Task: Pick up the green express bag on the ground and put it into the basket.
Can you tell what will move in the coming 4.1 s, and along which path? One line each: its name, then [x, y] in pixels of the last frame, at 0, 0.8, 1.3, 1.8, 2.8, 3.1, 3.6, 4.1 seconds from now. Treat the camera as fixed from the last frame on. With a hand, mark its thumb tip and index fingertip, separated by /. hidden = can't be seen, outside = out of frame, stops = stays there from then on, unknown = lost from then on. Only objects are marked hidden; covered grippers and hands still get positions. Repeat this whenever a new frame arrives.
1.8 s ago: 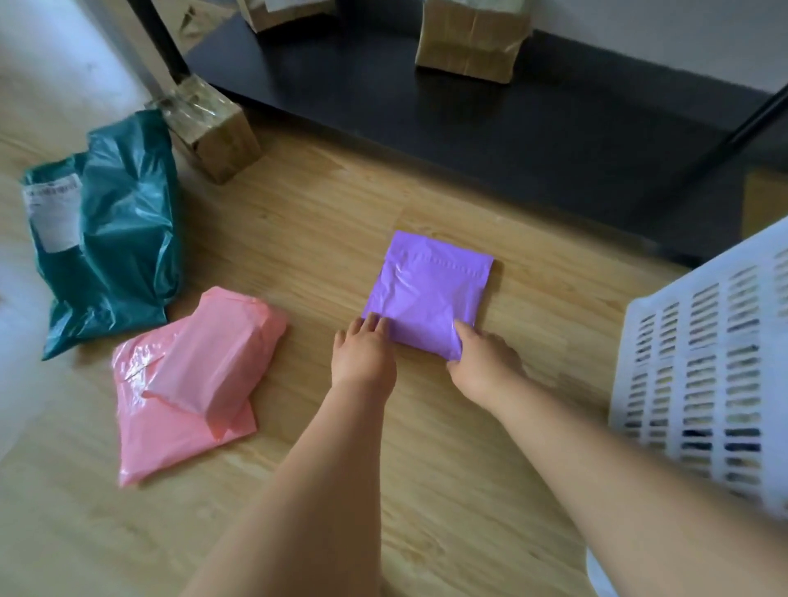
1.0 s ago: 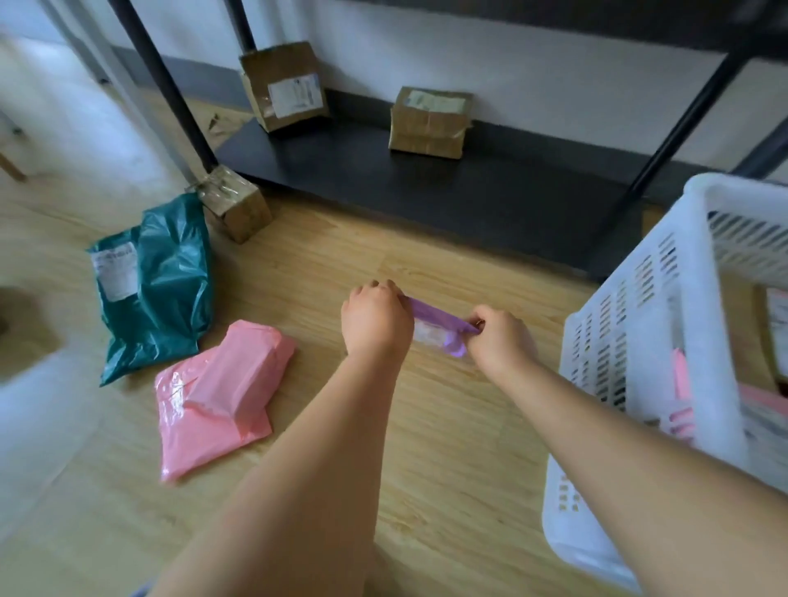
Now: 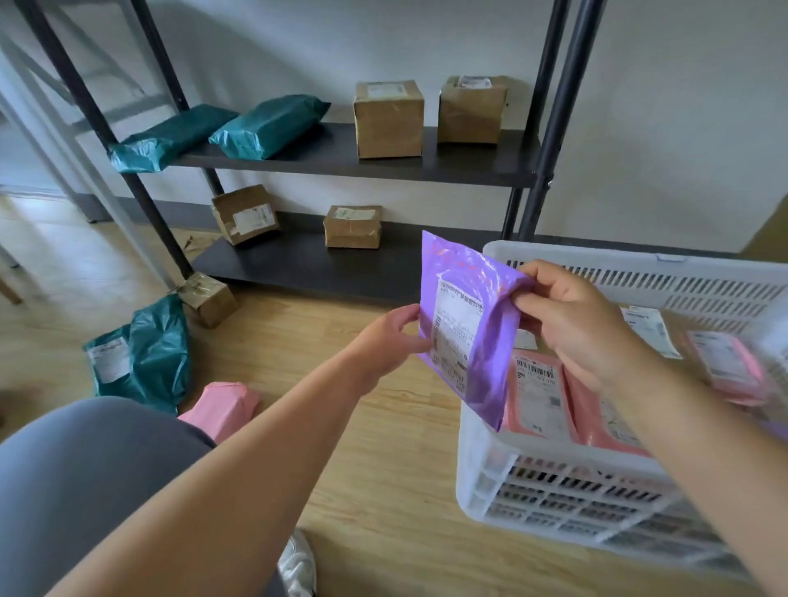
purple mailer bag: [468, 325] [555, 327] [673, 344] [770, 391] outside outside stops
left hand: [432, 341]/[436, 321] [535, 282]/[542, 275] [601, 352]/[612, 361] [699, 385]/[696, 370] [746, 437]/[755, 435] [674, 370]/[698, 355] [410, 301]/[421, 278] [238, 398]/[241, 387]
right hand: [513, 303]/[497, 298] [571, 293]/[570, 295] [684, 323]/[689, 312] outside outside [782, 391]/[774, 380] [529, 302]/[516, 274] [321, 356]/[315, 337]

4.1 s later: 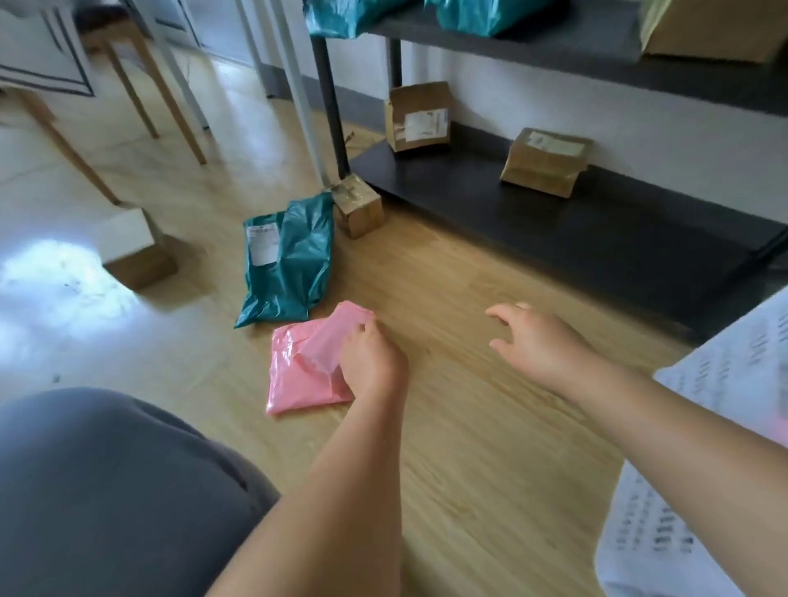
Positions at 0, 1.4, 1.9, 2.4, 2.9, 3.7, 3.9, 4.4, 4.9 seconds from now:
thick pink wrapped parcel: [332, 337] [424, 319] [623, 325] outside outside outside outside outside outside
left hand: [376, 345]/[379, 331] [422, 334]/[418, 345] [568, 363]/[575, 370] [665, 374]/[684, 370] outside outside outside outside outside
right hand: [492, 337]/[486, 306] [484, 359]/[495, 338] [683, 387]/[655, 371] outside outside outside outside outside outside

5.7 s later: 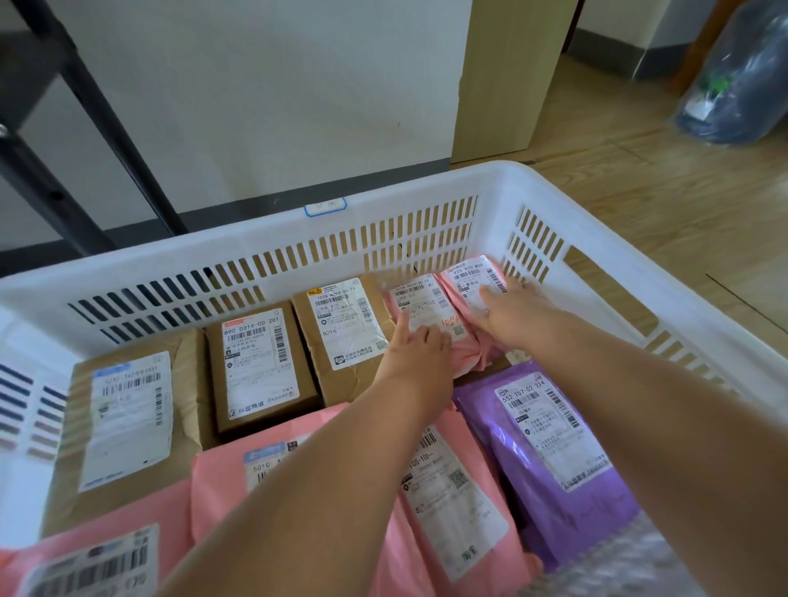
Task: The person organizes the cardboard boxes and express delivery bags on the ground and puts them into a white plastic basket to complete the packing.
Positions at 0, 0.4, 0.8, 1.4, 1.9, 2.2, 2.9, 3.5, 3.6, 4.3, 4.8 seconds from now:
thick pink wrapped parcel: [478, 293] [484, 312] stops
left hand: [444, 375]/[451, 319] [372, 326]/[380, 265] outside unknown
right hand: [471, 314]/[479, 290] [454, 239]/[439, 233] [81, 294]/[76, 275] outside outside outside outside unknown

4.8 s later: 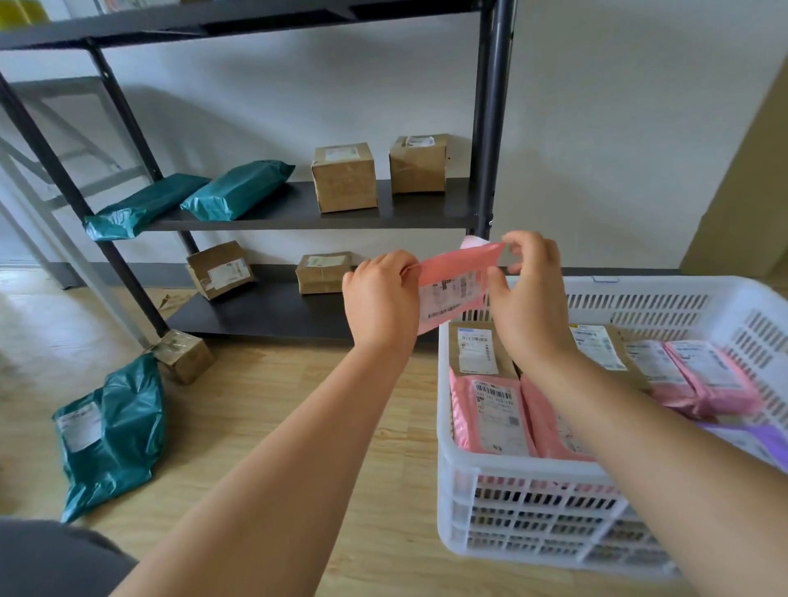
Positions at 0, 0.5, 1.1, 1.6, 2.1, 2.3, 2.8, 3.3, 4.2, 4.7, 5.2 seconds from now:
flat pink mailer bag: [453, 286] [552, 297] [697, 402] [770, 467] [761, 464] stops
left hand: [407, 263]/[417, 268] [510, 286]/[519, 291] [655, 397]/[663, 395] [708, 448]/[716, 439] [573, 363]/[580, 336] [462, 336]/[459, 307] [303, 356]/[297, 335] [325, 344]/[322, 329] outside outside outside
right hand: [493, 265]/[507, 234] [598, 296]/[604, 300] [758, 392]/[757, 396] outside [641, 336]/[637, 335] [526, 307]/[521, 306] [360, 328]/[359, 314] [359, 334]/[359, 312] outside/[9, 354] outside outside

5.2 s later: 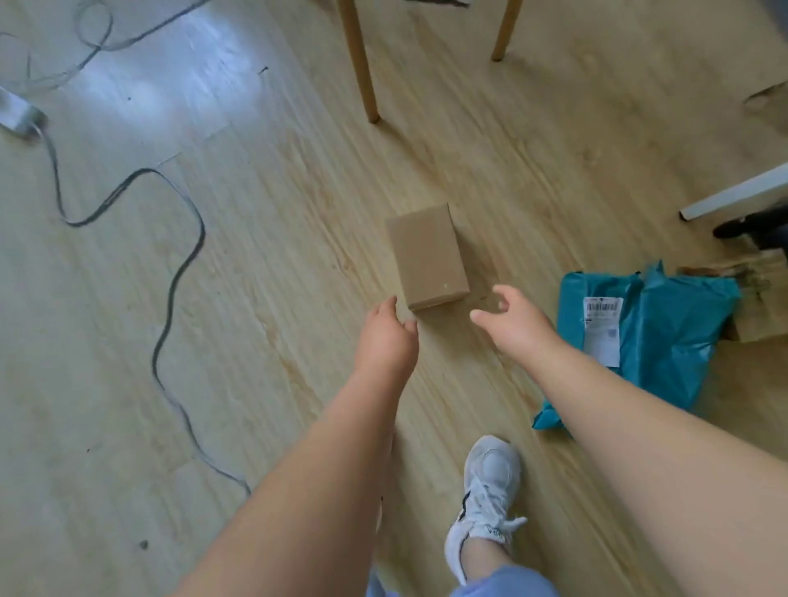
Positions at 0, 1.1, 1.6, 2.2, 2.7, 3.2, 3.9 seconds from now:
oblong brown cardboard box: [427, 256] [712, 296] outside outside outside outside outside
left hand: [406, 317]/[389, 294] [711, 352]/[654, 315] outside outside outside unknown
right hand: [475, 308]/[494, 282] outside/[756, 341] outside outside unknown

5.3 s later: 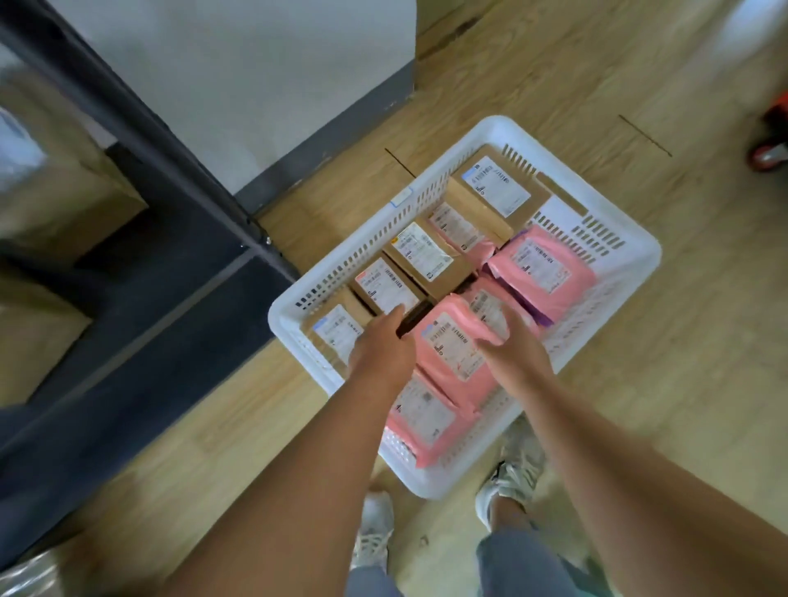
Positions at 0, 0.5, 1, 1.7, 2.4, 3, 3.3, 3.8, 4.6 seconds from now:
small taped cardboard box: [37, 576] [37, 576] [37, 576] [37, 576] [31, 575] outside outside outside [509, 452]
left hand: [403, 331]/[399, 299] [229, 520]/[217, 480] outside outside outside outside outside outside [463, 444]/[448, 434]
right hand: [480, 337]/[507, 297] [322, 474]/[335, 412] outside outside outside/[57, 557] outside outside outside [518, 483]/[533, 457]

